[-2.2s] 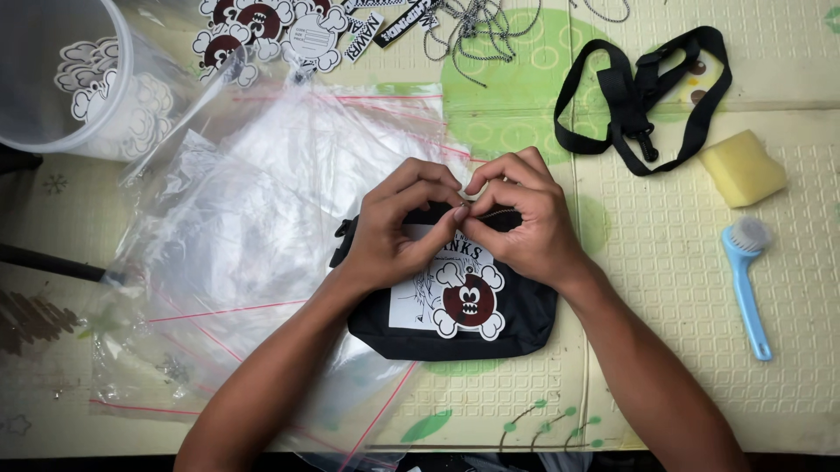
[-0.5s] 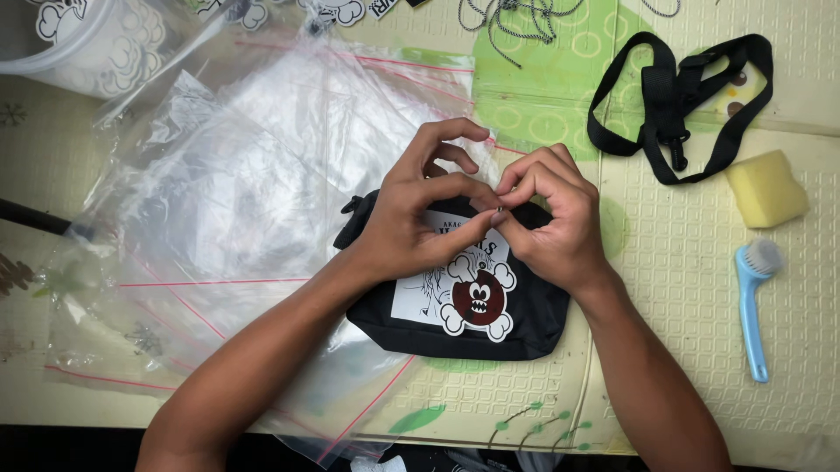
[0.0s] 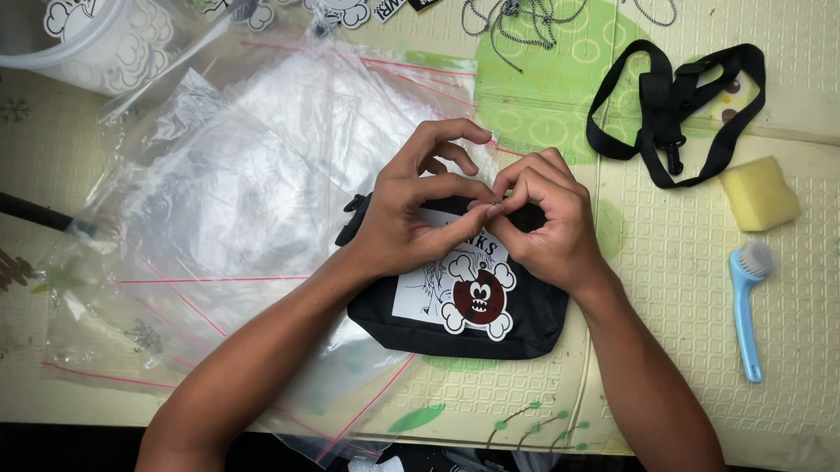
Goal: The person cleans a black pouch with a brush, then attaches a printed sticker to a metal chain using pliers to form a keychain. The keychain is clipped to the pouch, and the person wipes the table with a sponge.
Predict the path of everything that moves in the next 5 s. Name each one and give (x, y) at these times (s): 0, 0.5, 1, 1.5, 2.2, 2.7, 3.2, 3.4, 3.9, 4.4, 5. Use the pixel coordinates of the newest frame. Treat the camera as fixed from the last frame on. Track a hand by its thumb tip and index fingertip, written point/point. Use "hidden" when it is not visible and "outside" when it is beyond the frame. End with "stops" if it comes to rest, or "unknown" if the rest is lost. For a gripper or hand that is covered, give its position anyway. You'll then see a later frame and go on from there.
metal ball chain: (500, 202) (478, 197) (494, 194) (493, 200) (496, 195) (487, 189) (455, 162) (440, 152) (424, 146) (336, 60) (492, 201)
left hand: (492, 204)/(494, 200) (480, 177)/(483, 176) (488, 195)/(487, 192) (485, 198)/(487, 206) (498, 215)/(501, 193) (479, 189)/(488, 182) (424, 126)/(428, 108) (397, 108)/(401, 88) (364, 87)/(370, 66) (304, 65)/(311, 49) (489, 215)/(491, 211)
right hand: (476, 202)/(511, 222) (461, 212)/(489, 219) (474, 202)/(491, 208) (467, 210)/(495, 227) (476, 204)/(494, 214) (473, 199)/(502, 221) (475, 195)/(493, 208) (471, 200)/(489, 210) (471, 204)/(488, 213) (467, 209)/(495, 223) (475, 217)/(478, 212)

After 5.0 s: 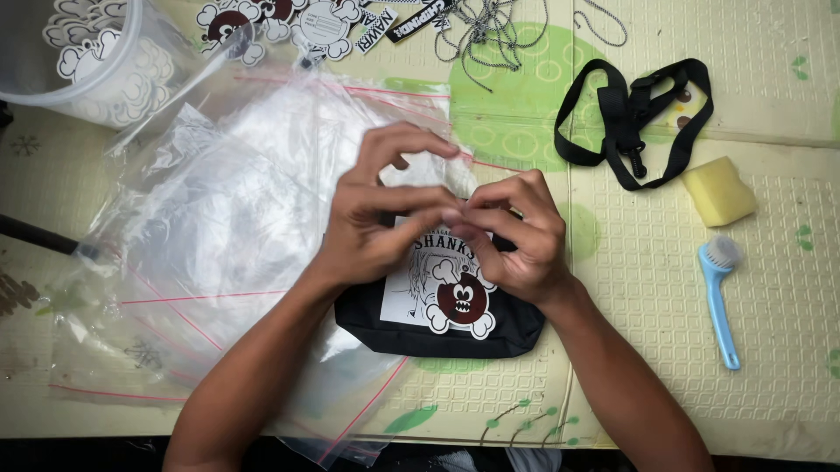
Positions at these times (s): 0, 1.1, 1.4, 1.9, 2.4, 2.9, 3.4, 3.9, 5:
metal ball chain: (463, 205) (364, 146) (447, 214) (472, 209) (478, 203) (469, 210) (546, 205) (466, 215) (489, 217)
brown skull-and-crossbones tag: (462, 299) (462, 299) (462, 299) (462, 299) (462, 299) (462, 299) (463, 293) (441, 175) (427, 163)
left hand: (460, 215)/(461, 212) (359, 140)/(358, 129) (444, 228)/(447, 210) (463, 250)/(475, 184) (455, 231)/(460, 222) (463, 223)/(472, 215) (456, 337)/(454, 265) (437, 184)/(442, 175) (421, 165)/(430, 153)
right hand: (451, 221)/(454, 217) (462, 203)/(462, 208) (443, 247)/(448, 203) (456, 218)/(456, 210) (496, 188)/(493, 180) (475, 204)/(473, 199) (583, 155)/(576, 159) (448, 212)/(457, 212) (486, 188)/(495, 190)

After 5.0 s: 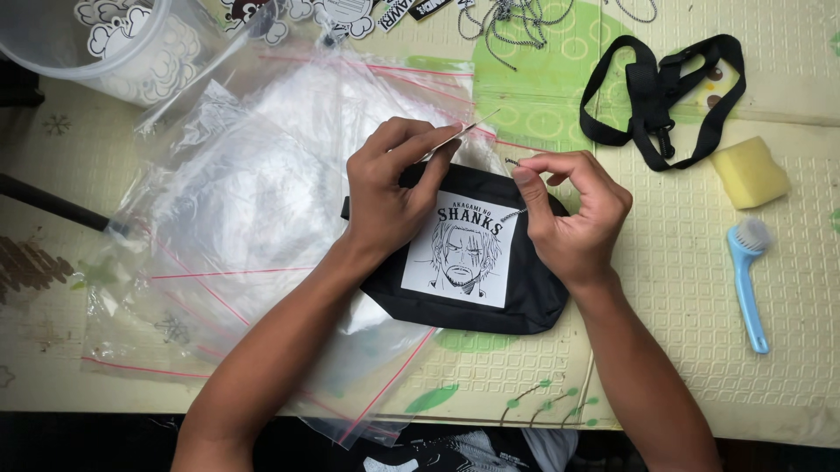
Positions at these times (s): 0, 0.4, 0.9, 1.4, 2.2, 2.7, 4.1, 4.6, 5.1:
metal ball chain: (517, 191) (501, 193) (512, 191) (501, 187) (503, 181) (501, 180) (507, 192) (507, 193) (513, 199)
brown skull-and-crossbones tag: (454, 138) (469, 137) (461, 137) (471, 155) (480, 163) (482, 168) (492, 177) (494, 163) (497, 165)
left hand: (449, 139)/(459, 126) (452, 148)/(458, 132) (450, 151)/(444, 148) (461, 169)/(460, 164) (463, 178)/(471, 173) (466, 181)/(472, 173) (471, 185)/(483, 175) (460, 172)/(487, 164) (460, 173)/(486, 166)
right hand: (515, 161)/(524, 164) (501, 168)/(502, 169) (514, 173)/(525, 181) (505, 174)/(514, 182) (506, 169)/(512, 176) (504, 167)/(511, 174) (503, 167)/(520, 157) (503, 171)/(498, 165) (517, 170)/(518, 170)

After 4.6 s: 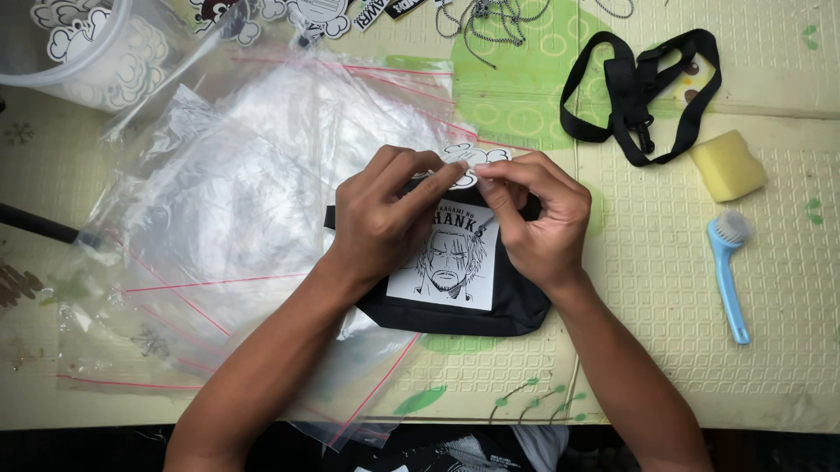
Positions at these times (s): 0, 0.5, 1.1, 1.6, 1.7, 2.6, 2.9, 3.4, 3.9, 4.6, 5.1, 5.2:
brown skull-and-crossbones tag: (472, 164) (475, 166) (458, 150) (466, 164) (467, 163) (470, 178) (465, 174) (466, 171) (467, 170) (478, 170) stops
left hand: (438, 174)/(465, 165) (439, 174)/(463, 167) (434, 162)/(448, 153) (448, 171)/(459, 165) (448, 171)/(459, 165) (456, 182)/(465, 176) (454, 177)/(462, 171) (450, 177)/(461, 170) (453, 176)/(461, 169) (448, 177)/(459, 173) (447, 181)/(459, 178) (448, 183)/(460, 180)
right hand: (482, 172)/(477, 165) (496, 170)/(498, 170) (498, 175)/(512, 156) (485, 179)/(511, 175) (484, 182)/(513, 173) (486, 174)/(511, 167) (488, 172)/(511, 163) (496, 170)/(513, 159) (482, 173)/(501, 153) (486, 170)/(489, 174) stops

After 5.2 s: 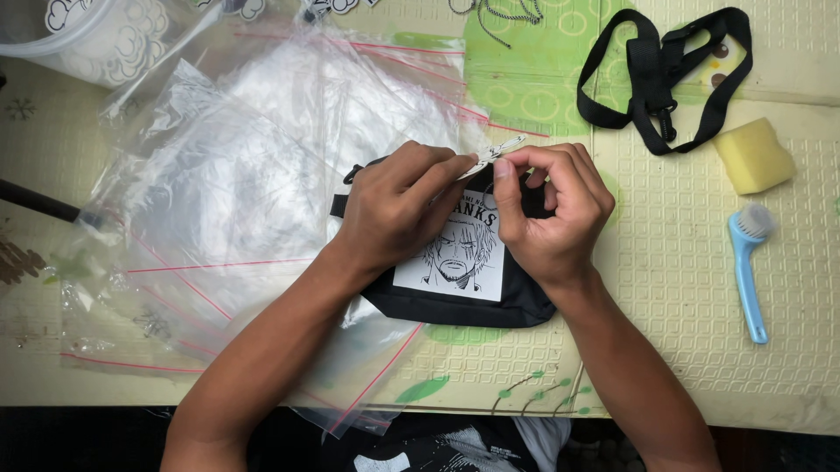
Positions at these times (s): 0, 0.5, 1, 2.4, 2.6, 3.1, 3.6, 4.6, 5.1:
metal ball chain: (491, 186) (500, 195) (487, 193) (486, 173) (487, 169) (487, 172) (489, 173) (495, 176) (497, 180)
brown skull-and-crossbones tag: (491, 155) (484, 154) (474, 172) (481, 151) (482, 146) (482, 154) (482, 158) (494, 160) (494, 155)
right hand: (505, 156)/(507, 161) (497, 154)/(488, 148) (495, 163)/(493, 156) (489, 168)/(512, 144) (489, 164)/(506, 150) (491, 167)/(510, 161) (492, 172)/(519, 164) (496, 173)/(521, 163) (504, 167)/(520, 135)

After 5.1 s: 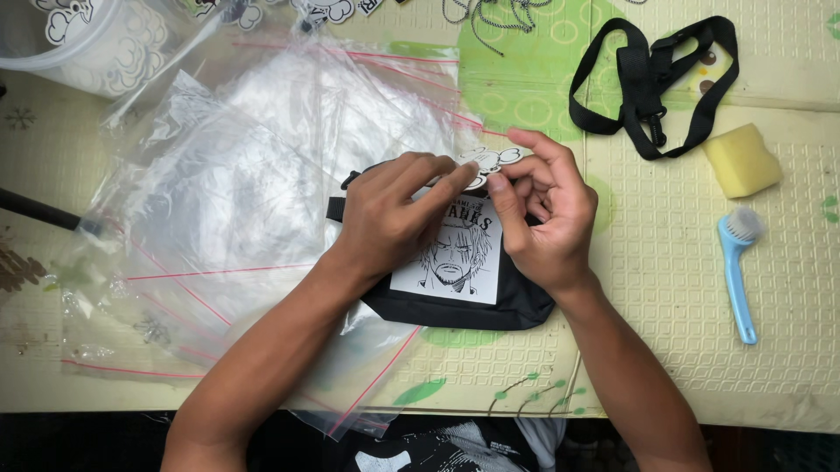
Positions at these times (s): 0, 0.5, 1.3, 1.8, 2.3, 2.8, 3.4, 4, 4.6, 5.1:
metal ball chain: (490, 187) (486, 188) (485, 182) (479, 172) (471, 163) (460, 172) (456, 190) (468, 204) (470, 217) (489, 219)
brown skull-and-crossbones tag: (486, 164) (477, 164) (472, 163) (472, 158) (463, 148) (457, 149) (448, 156) (483, 176) (476, 178) (484, 194)
left hand: (455, 176)/(472, 171) (453, 173)/(471, 166) (445, 169)/(463, 166) (440, 165)/(463, 162) (432, 156)/(447, 151) (440, 165)/(440, 156) (452, 164)/(472, 158) (466, 202)/(484, 173) (476, 203)/(488, 168) (482, 217)/(495, 210)
right hand: (496, 174)/(512, 143) (487, 175)/(482, 162) (495, 174)/(497, 167) (495, 173)/(495, 162) (481, 187)/(484, 176) (464, 202)/(465, 194) (475, 192)/(470, 189) (479, 207)/(460, 212) (483, 207)/(471, 210) (498, 202)/(496, 212)

